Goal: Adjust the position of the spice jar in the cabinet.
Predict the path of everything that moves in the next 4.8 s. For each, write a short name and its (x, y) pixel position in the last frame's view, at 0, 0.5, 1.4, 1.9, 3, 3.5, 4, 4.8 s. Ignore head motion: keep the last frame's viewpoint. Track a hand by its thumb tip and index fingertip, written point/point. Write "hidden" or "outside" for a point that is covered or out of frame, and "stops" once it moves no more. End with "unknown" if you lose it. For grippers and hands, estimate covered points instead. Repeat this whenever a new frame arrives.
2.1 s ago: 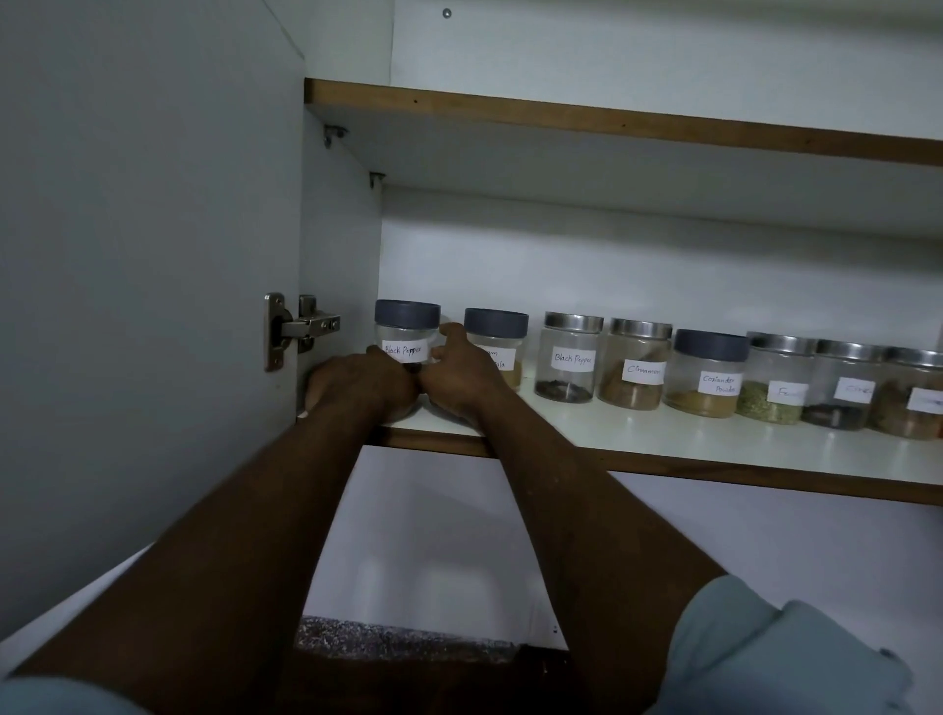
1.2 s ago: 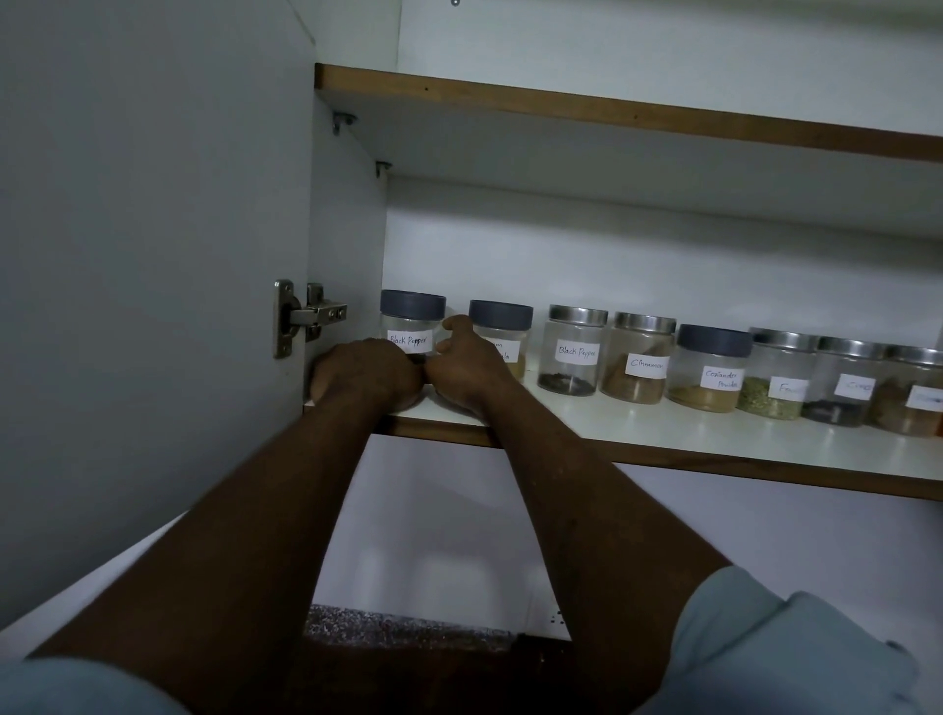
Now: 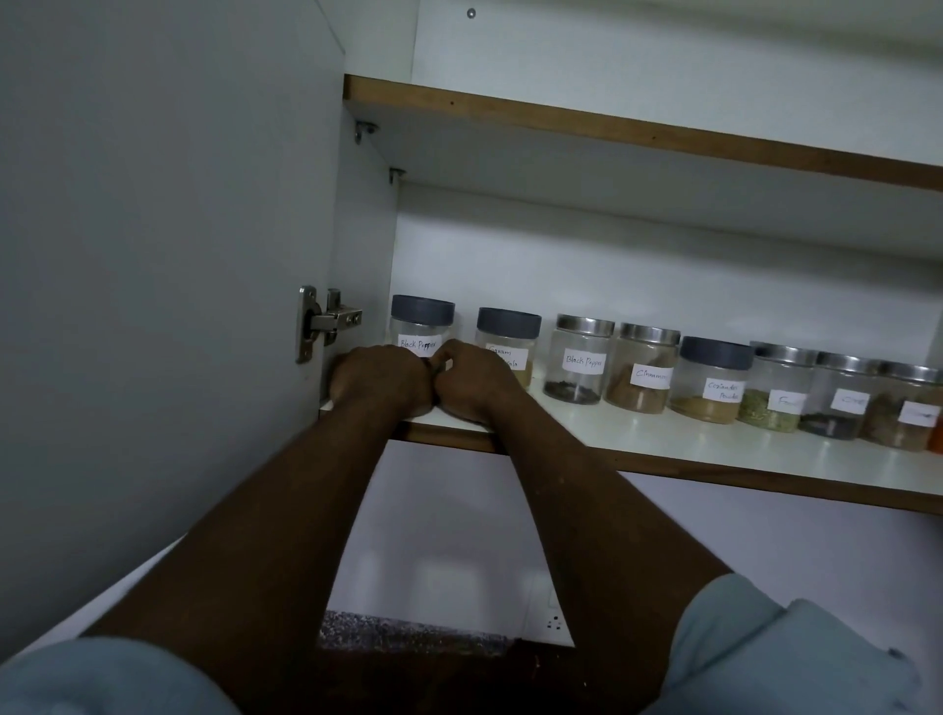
steel-lidded black pepper jar: (579, 358) (579, 358) (579, 358) (584, 354) (559, 349) stops
steel-lidded jar of brown cinnamon: (644, 369) (644, 369) (644, 369) (644, 369) (644, 369) (648, 365) (638, 361) (623, 358)
left hand: (426, 377)/(397, 377) (483, 392)/(480, 373) (485, 387)/(478, 379) (522, 399)/(523, 385) (578, 399)/(557, 377) (602, 406)/(577, 386) (645, 414)/(631, 394) (648, 414)/(625, 389)
right hand: (433, 376)/(435, 369) (486, 378)/(513, 360) (488, 363)/(489, 371) (527, 375)/(550, 366) (569, 367)/(568, 374) (596, 389)/(624, 392) (639, 398)/(635, 400) (653, 399)/(659, 402)

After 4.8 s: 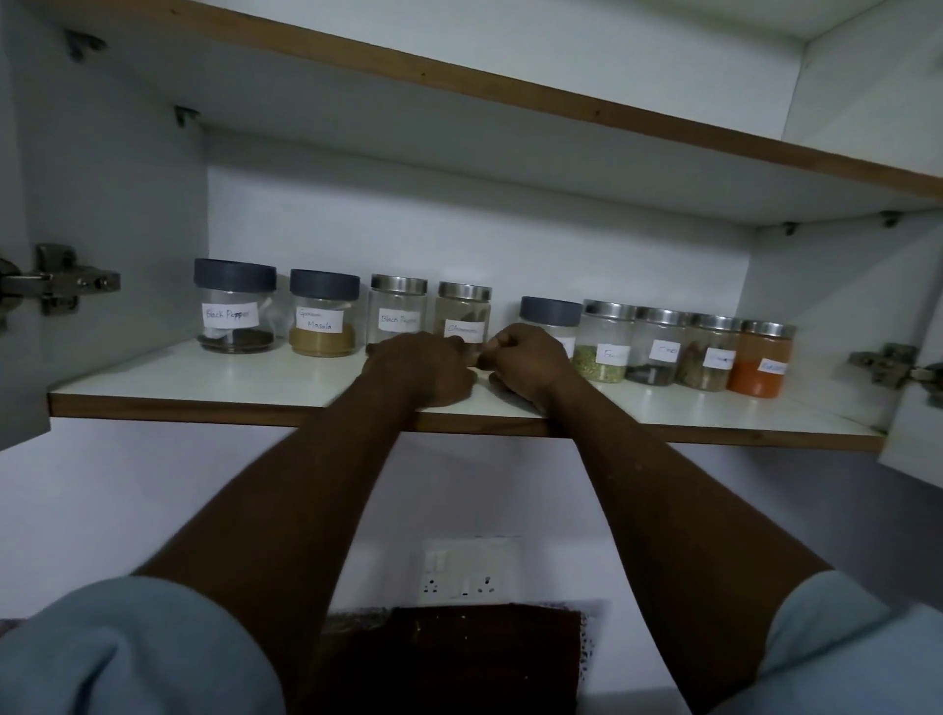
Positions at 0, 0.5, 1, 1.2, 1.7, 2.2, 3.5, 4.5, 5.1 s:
grey-lidded coriander powder jar: (547, 333) (544, 335) (524, 331) stops
steel-lidded green fennel jar: (604, 341) (604, 341) (604, 341) (604, 341) (604, 339) (601, 338) (584, 337) (594, 338) (594, 338)
left hand: (473, 375)/(460, 352) (533, 384)/(526, 377) (536, 376)/(520, 353) unknown
right hand: (476, 359)/(485, 363) (538, 365)/(534, 369) (528, 355)/(518, 358) (527, 358)/(518, 361) (574, 380)/(588, 369) (598, 368)/(592, 368) (640, 368)/(650, 371) (649, 373)/(649, 373) (700, 368)/(719, 360)

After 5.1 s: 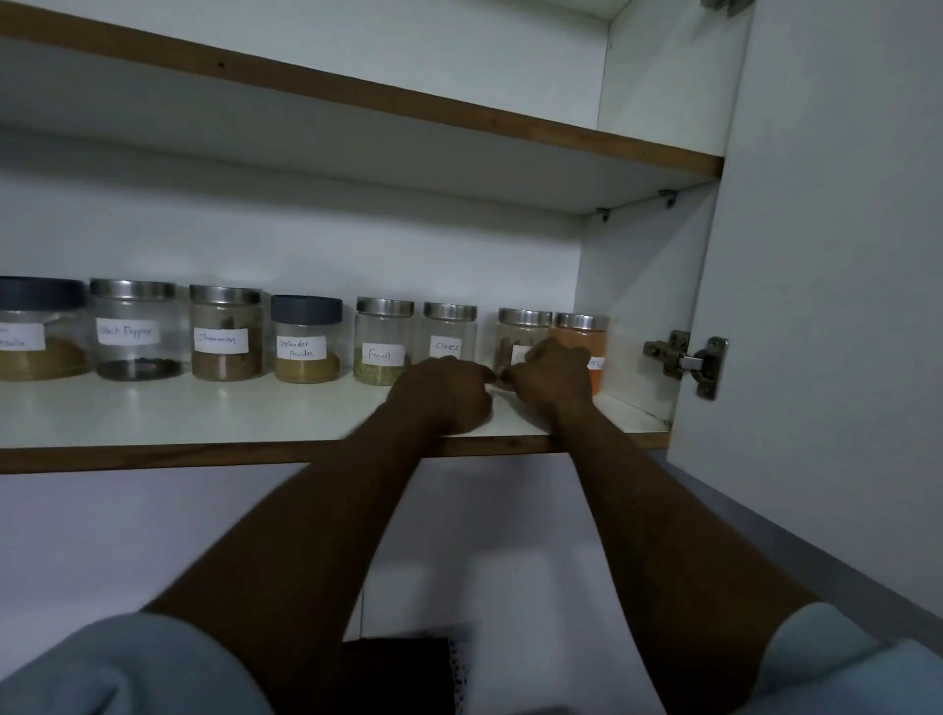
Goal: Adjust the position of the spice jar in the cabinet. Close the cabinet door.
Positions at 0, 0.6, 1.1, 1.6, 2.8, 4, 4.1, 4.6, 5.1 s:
wooden cabinet door with small white mark: (832, 265) (832, 265) (832, 265) (832, 265) (832, 265) (832, 265) (832, 265) (832, 265) outside
left hand: (487, 399)/(494, 376) (511, 397)/(495, 387) (506, 398)/(495, 386) (508, 394)/(501, 378) (507, 394)/(495, 380) (533, 466)/(509, 431) (542, 518)/(524, 442) outside unknown
right hand: (498, 368)/(530, 357) (507, 367)/(499, 371) (521, 364)/(533, 357) (536, 373)/(553, 363) (526, 379)/(550, 360) (537, 473)/(552, 440) (542, 541)/(560, 499) outside unknown

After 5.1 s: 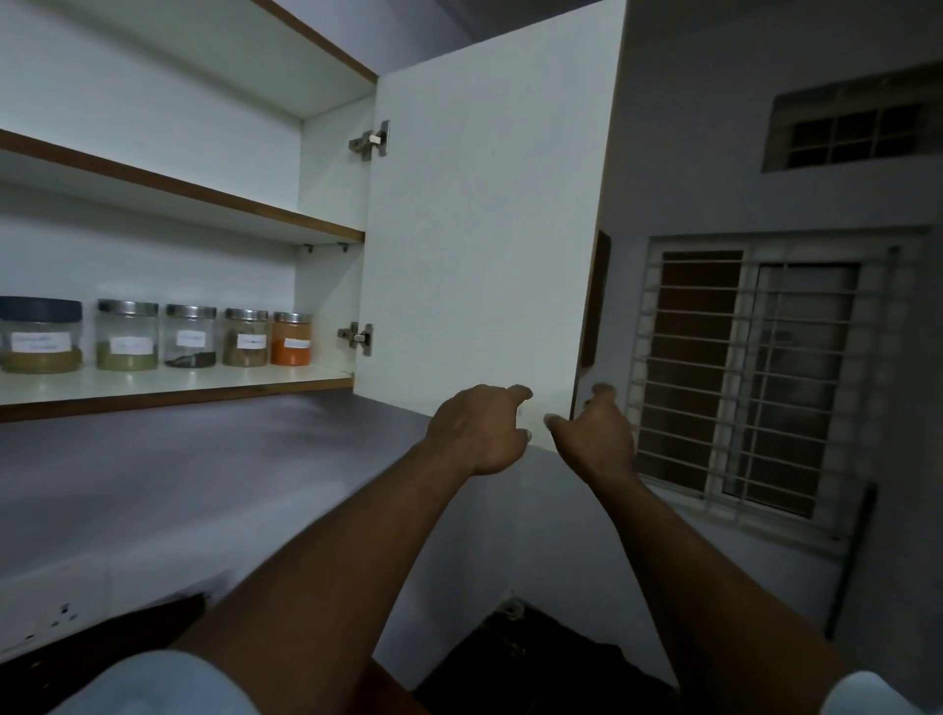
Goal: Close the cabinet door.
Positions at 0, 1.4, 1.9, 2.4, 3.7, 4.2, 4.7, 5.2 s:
wooden cabinet door with small white mark: (483, 229) (264, 199) (273, 231) (255, 222) stops
left hand: (529, 428)/(527, 382) (157, 379)/(98, 305) (129, 433)/(99, 359) outside unknown
right hand: (548, 419)/(589, 396) (150, 436)/(182, 381) (115, 443)/(124, 369) outside unknown

